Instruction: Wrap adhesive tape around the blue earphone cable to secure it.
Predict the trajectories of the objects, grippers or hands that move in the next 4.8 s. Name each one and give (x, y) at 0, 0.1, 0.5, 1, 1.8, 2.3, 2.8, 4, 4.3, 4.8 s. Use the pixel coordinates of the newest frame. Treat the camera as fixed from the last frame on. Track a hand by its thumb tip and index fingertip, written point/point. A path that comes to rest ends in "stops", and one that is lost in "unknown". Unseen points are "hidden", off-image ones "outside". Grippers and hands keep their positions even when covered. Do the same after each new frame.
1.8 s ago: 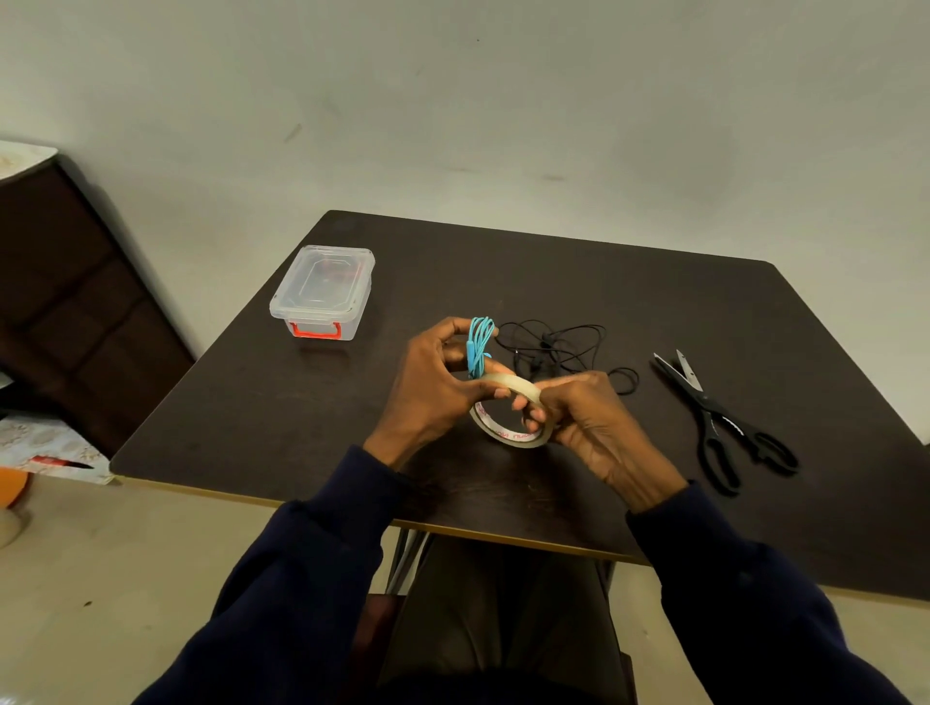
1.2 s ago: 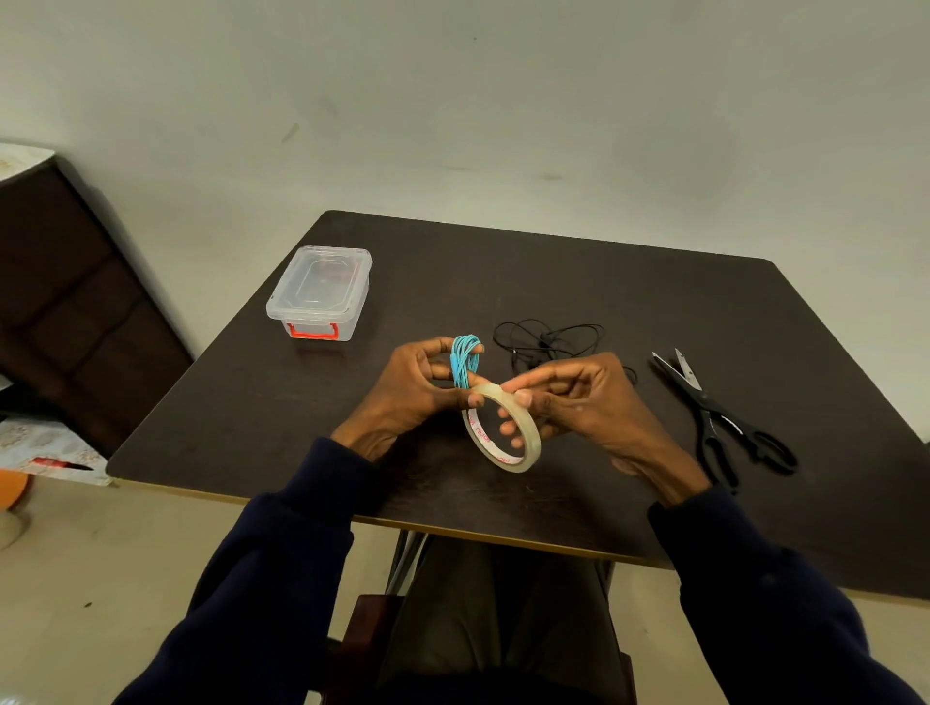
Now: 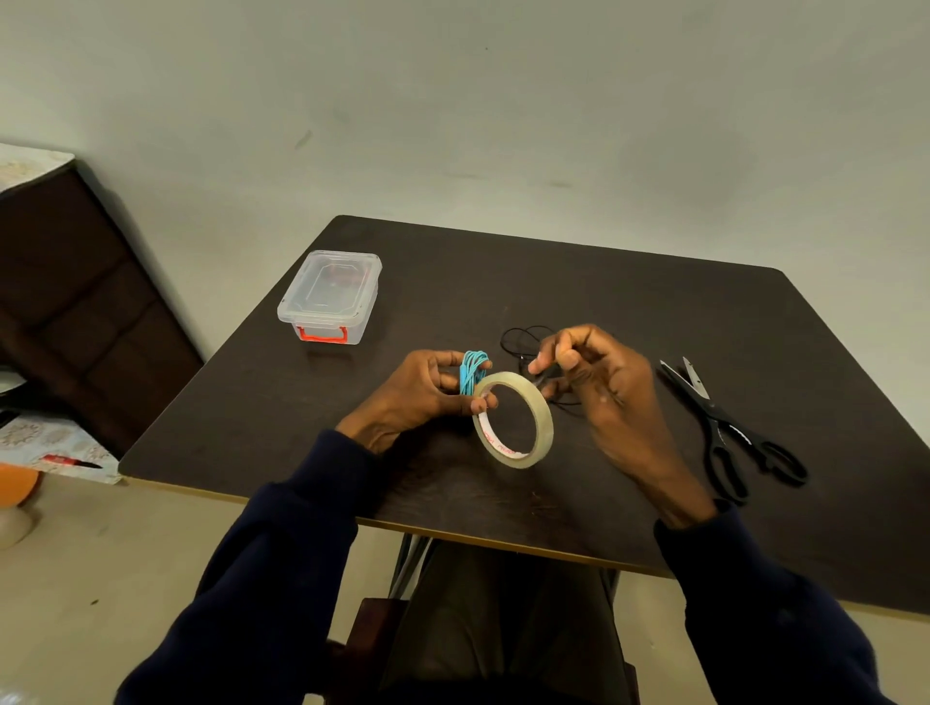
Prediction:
blue earphone cable: (472, 371) (473, 373) (477, 369) (497, 357) (507, 328) (506, 316) (499, 298) (511, 276) (507, 274) (503, 274)
roll of clear adhesive tape: (513, 420) (516, 426) (553, 404) (535, 424) (522, 410) (524, 392) (519, 385) (527, 397) (521, 386) (517, 380)
black-handled scissors: (713, 414) (713, 414) (713, 414) (713, 414) (713, 414) (713, 414) (713, 414) (713, 414) (713, 414) (691, 424)
left hand: (483, 401)/(489, 366) (483, 403)/(491, 370) (482, 370)/(490, 362) (500, 341)/(514, 340) (537, 366)/(525, 323) (536, 350)/(522, 313) (535, 331)/(518, 295) (549, 301)/(532, 269) (545, 299)/(528, 267) (542, 296)/(525, 265)
right hand: (560, 349)/(546, 362) (550, 351)/(541, 362) (552, 338)/(548, 340) (536, 344)/(534, 342) (531, 343)/(530, 336) (538, 327)/(536, 329) (521, 377)/(546, 319) (519, 372)/(529, 355) (695, 433)/(729, 396) (686, 462)/(707, 463)

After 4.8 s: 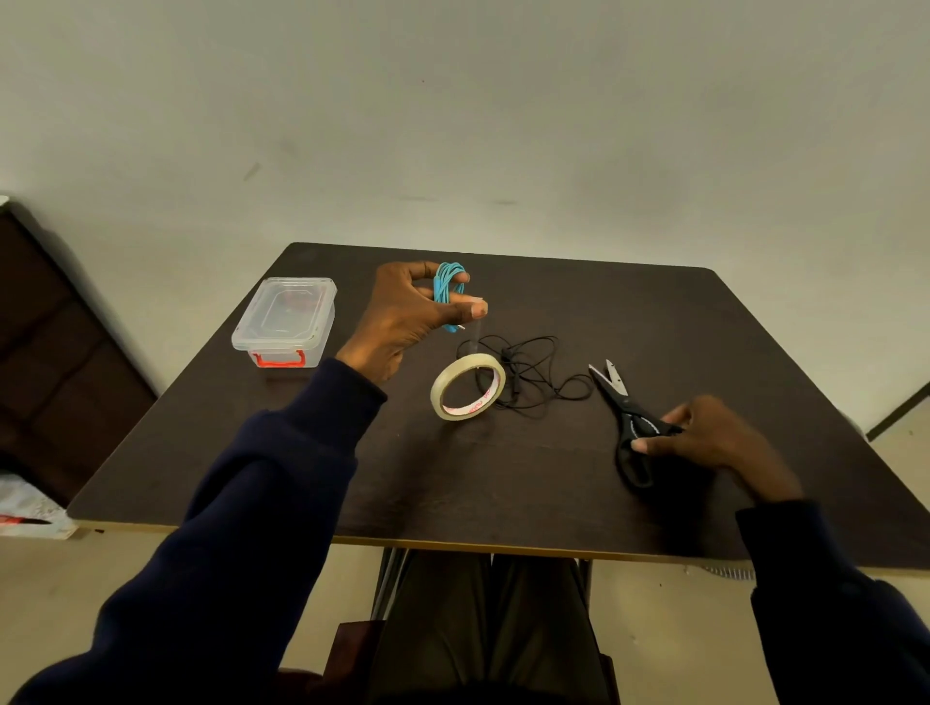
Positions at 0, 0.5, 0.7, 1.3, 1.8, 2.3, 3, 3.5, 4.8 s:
blue earphone cable: (446, 288) (444, 285) (440, 280) (405, 270) (417, 277) (410, 277) stops
roll of clear adhesive tape: (468, 387) (467, 382) (464, 376) (435, 363) (450, 378) (445, 373) (433, 376) (437, 372) (442, 383)
black-handled scissors: (629, 413) (616, 378) (587, 367) (504, 341) (531, 340) (523, 341) (521, 361) (511, 356) (508, 355)
left hand: (484, 306)/(466, 278) (480, 300)/(463, 275) (478, 292)/(459, 269) (449, 280)/(422, 257) (457, 288)/(435, 265) (449, 289)/(427, 264) (443, 288)/(422, 267) (444, 292)/(423, 270) (451, 295)/(430, 270)
right hand: (634, 451)/(653, 449) (622, 391)/(607, 392) (600, 384)/(574, 377) (536, 359)/(495, 348) (545, 388)/(521, 345) (530, 395)/(527, 342) (545, 405)/(536, 350) (533, 396)/(529, 342) (549, 380)/(537, 348)

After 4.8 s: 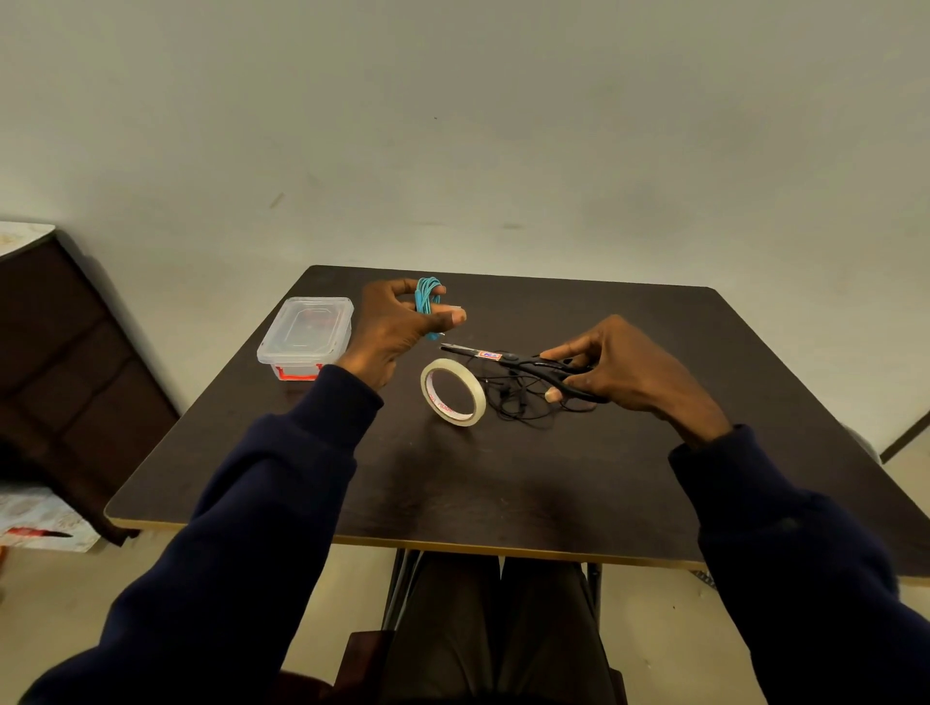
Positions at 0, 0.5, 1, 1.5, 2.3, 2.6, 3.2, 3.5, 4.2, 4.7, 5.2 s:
blue earphone cable: (426, 299) (426, 298) (413, 297) (428, 305) (414, 316) (415, 320) (416, 325) (412, 325) (434, 326) (457, 333) (474, 345)
roll of clear adhesive tape: (453, 392) (445, 393) (459, 394) (543, 370) (554, 430) (553, 430) (549, 429) (551, 420) (656, 369) (680, 388) (696, 391)
black-handled scissors: (514, 362) (515, 362) (542, 375) (624, 352) (554, 405) (548, 414) (551, 416) (552, 409) (658, 359) (691, 376) (695, 380)
cut piece of clear tape: hidden (457, 324) (443, 318) (456, 326) (443, 338) (444, 340) (445, 344) (443, 346) (462, 347) (483, 351) (498, 355)
left hand: (462, 309)/(443, 288) (461, 305)/(441, 285) (447, 302)/(424, 284) (461, 310)/(441, 292) (446, 315)/(421, 300) (446, 318)/(423, 306) (448, 323)/(426, 310) (447, 324)/(424, 311) (469, 331)/(448, 313) (489, 342)/(468, 323) (505, 349)/(487, 336)
right hand: (553, 388)/(542, 359) (548, 389)/(539, 358) (581, 405)/(569, 374) (659, 394)/(648, 360) (595, 438)/(583, 401) (592, 442)/(578, 399) (539, 465)/(547, 384) (538, 449)/(548, 384) (636, 389)/(660, 367) (652, 389)/(703, 388) (580, 360)/(577, 355)

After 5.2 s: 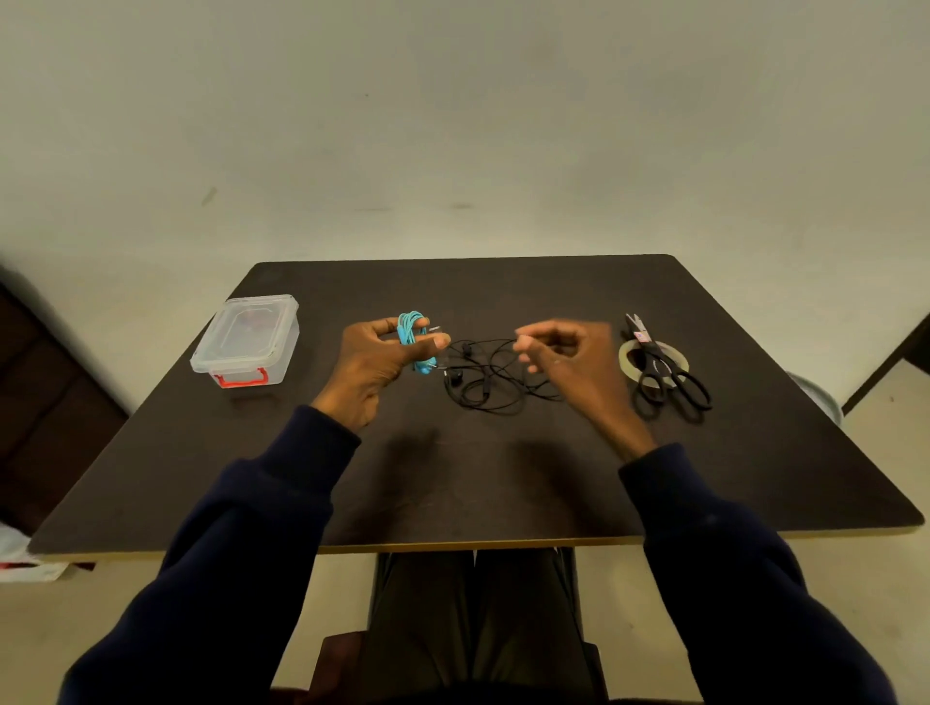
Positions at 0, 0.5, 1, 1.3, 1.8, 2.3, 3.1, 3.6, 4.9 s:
blue earphone cable: (411, 336) (397, 338) (405, 348) (404, 351) (426, 357) (433, 357) (441, 372) (445, 366) (463, 363)
left hand: (442, 338)/(426, 325) (419, 333)/(410, 325) (419, 335)/(420, 331) (415, 339)/(420, 335) (427, 352)/(436, 340) (436, 348)/(445, 336) (437, 345)/(456, 354) (438, 337)/(451, 351) (450, 353)/(453, 349)
right hand: (521, 342)/(519, 337) (426, 351)/(434, 339) (439, 353)/(442, 343) (451, 348)/(453, 332) (439, 342)/(443, 337) (440, 338)/(448, 333) (442, 345)/(459, 349) (447, 350)/(464, 337) (470, 353)/(474, 332)

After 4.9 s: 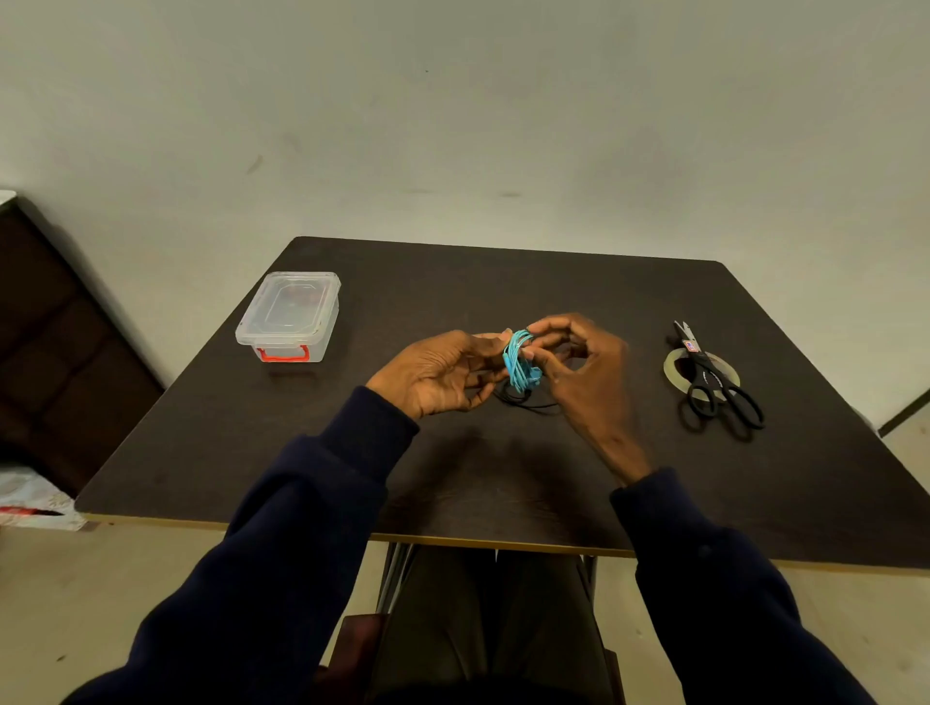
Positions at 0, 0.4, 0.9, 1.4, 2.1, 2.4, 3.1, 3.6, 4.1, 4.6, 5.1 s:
blue earphone cable: (520, 360) (523, 363) (532, 362) (527, 354) (519, 364) (519, 367) (503, 379) (492, 387) (482, 383) (486, 375) (487, 370)
left hand: (507, 349)/(511, 344) (512, 353)/(519, 349) (526, 349)/(524, 348) (529, 326)/(527, 330) (514, 334)/(521, 325) (516, 334)/(521, 324) (500, 350)/(498, 342) (491, 361)/(490, 352) (485, 348)/(480, 344) stops
right hand: (528, 350)/(535, 329) (533, 351)/(534, 315) (537, 345)/(533, 311) (536, 337)/(539, 306) (525, 341)/(542, 325) (518, 343)/(531, 322) (516, 351)/(514, 348) (502, 347)/(511, 338) (495, 340)/(500, 329) (506, 371)/(509, 344) (502, 332)/(503, 323)

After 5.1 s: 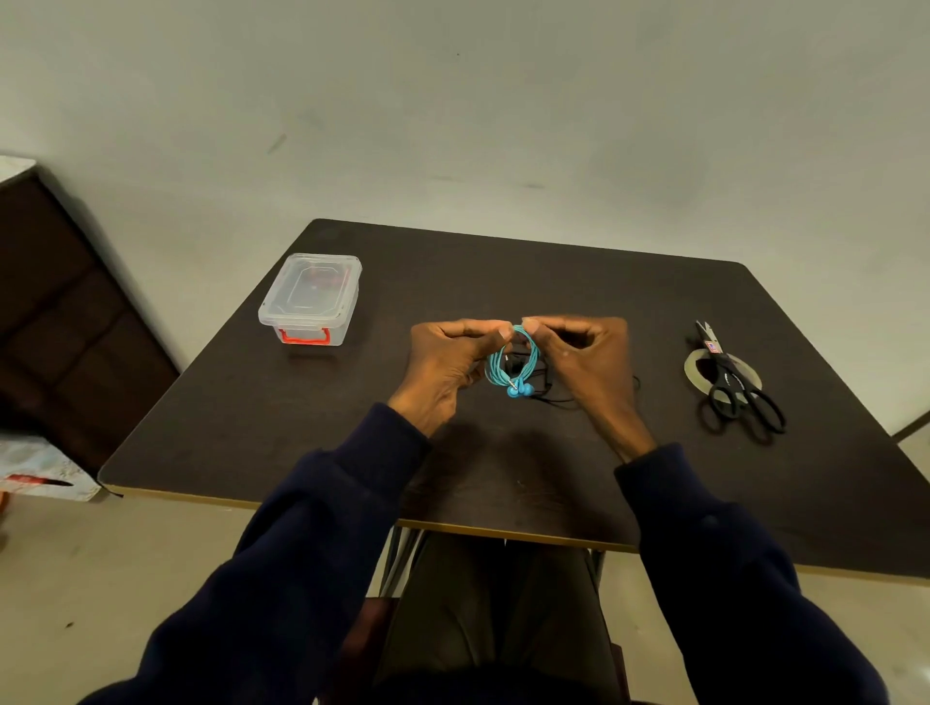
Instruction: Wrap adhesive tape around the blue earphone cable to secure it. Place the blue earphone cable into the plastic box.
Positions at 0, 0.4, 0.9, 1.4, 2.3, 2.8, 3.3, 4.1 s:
blue earphone cable: (513, 362) (506, 369) (503, 362) (500, 348) (454, 325) (483, 327) (528, 343) (527, 321)
clear plastic box with red latches: (311, 313) (311, 313) (311, 313) (311, 313) (317, 313) (415, 348) (461, 368) (454, 367)
clear plastic box lid: (311, 288) (311, 288) (311, 288) (311, 288) (314, 289) (413, 324) (460, 347) (404, 299)
left hand: (507, 335)/(504, 330) (508, 337)/(504, 336) (483, 343)/(483, 341) (445, 327)/(447, 347) (292, 292)/(280, 301) (394, 331)/(384, 335) (431, 346)/(424, 350) (363, 301)/(366, 321)
right hand: (530, 325)/(531, 316) (517, 339)/(520, 325) (515, 335)/(517, 326) (516, 322)/(517, 321) (466, 297)/(466, 291) (495, 298)/(497, 293) (541, 312)/(542, 308) (540, 292)/(538, 290)

